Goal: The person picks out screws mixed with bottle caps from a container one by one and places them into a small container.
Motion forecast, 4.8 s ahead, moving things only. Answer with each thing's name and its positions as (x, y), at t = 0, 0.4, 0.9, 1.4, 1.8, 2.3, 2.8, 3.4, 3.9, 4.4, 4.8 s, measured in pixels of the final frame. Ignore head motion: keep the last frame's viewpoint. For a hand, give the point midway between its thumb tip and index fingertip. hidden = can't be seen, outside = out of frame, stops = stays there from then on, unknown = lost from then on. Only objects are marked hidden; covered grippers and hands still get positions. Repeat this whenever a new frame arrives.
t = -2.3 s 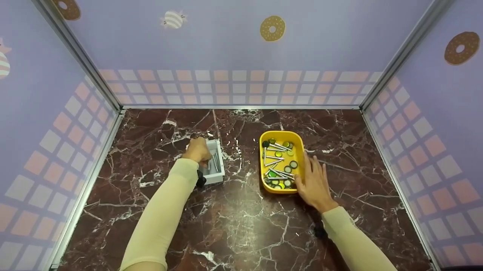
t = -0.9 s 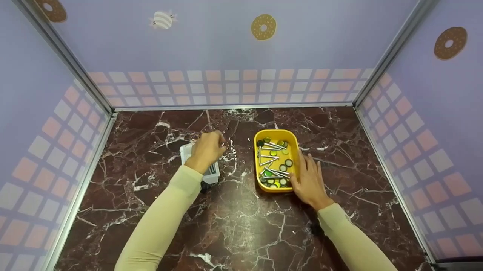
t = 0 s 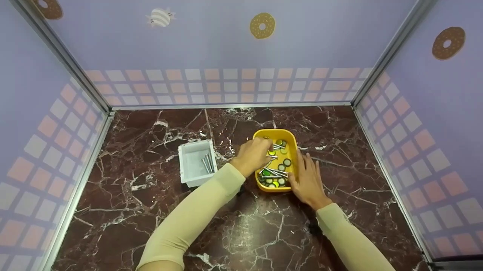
left hand: (268, 151) (274, 160) (275, 170) (275, 167) (273, 167) (270, 166) (273, 165) (276, 160) (273, 157) (270, 156) (266, 155)

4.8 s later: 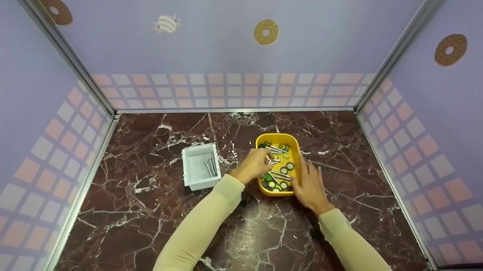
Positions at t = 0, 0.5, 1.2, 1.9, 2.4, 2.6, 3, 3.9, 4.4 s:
silver screw: (270, 160) (261, 157) (245, 156) (227, 153) (214, 151) (210, 151) (204, 155) (205, 162) hidden
left hand: (269, 159) (260, 156) (244, 154) (226, 150) (213, 148) (209, 148) (203, 150) (200, 155) (200, 161)

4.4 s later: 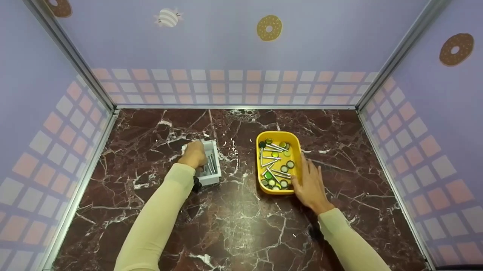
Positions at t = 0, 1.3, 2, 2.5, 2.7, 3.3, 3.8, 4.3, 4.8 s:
left hand: (200, 158) (201, 148) (229, 142) (255, 147) (261, 149) (274, 159) (281, 163) (282, 165) (281, 169)

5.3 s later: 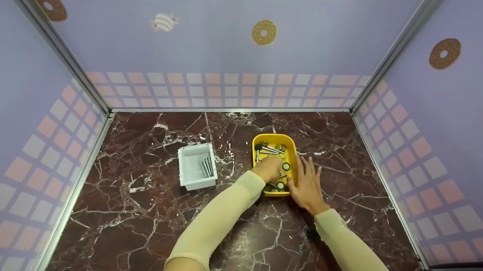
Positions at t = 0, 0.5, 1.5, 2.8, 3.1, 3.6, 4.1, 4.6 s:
silver screw: hidden (273, 163) (249, 154) (198, 152) (197, 158) hidden hidden hidden
left hand: (273, 171) (266, 165) (247, 153) (196, 152) (193, 156) (195, 165) (192, 161) (212, 146)

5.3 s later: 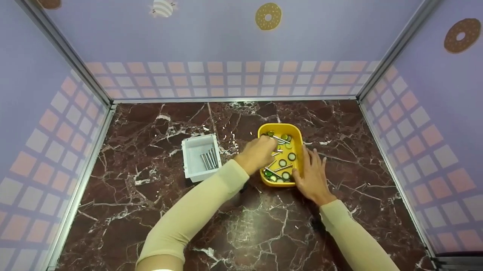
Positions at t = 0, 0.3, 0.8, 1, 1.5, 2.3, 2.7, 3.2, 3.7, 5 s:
silver screw: (273, 173) hidden hidden hidden hidden hidden hidden hidden (281, 157) (263, 147)
left hand: (270, 151) (279, 163) (283, 166) (281, 163) (283, 153) (295, 148) (274, 161) (277, 161) (279, 158) (262, 146)

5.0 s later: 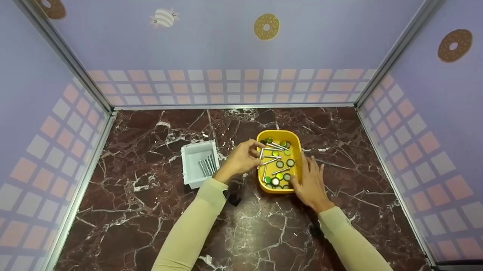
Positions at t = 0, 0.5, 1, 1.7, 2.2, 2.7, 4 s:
silver screw: (261, 154) (243, 150) (225, 151) (207, 150) (208, 154) (209, 158) hidden
left hand: (260, 152) (243, 149) (225, 149) (206, 147) (206, 151) stops

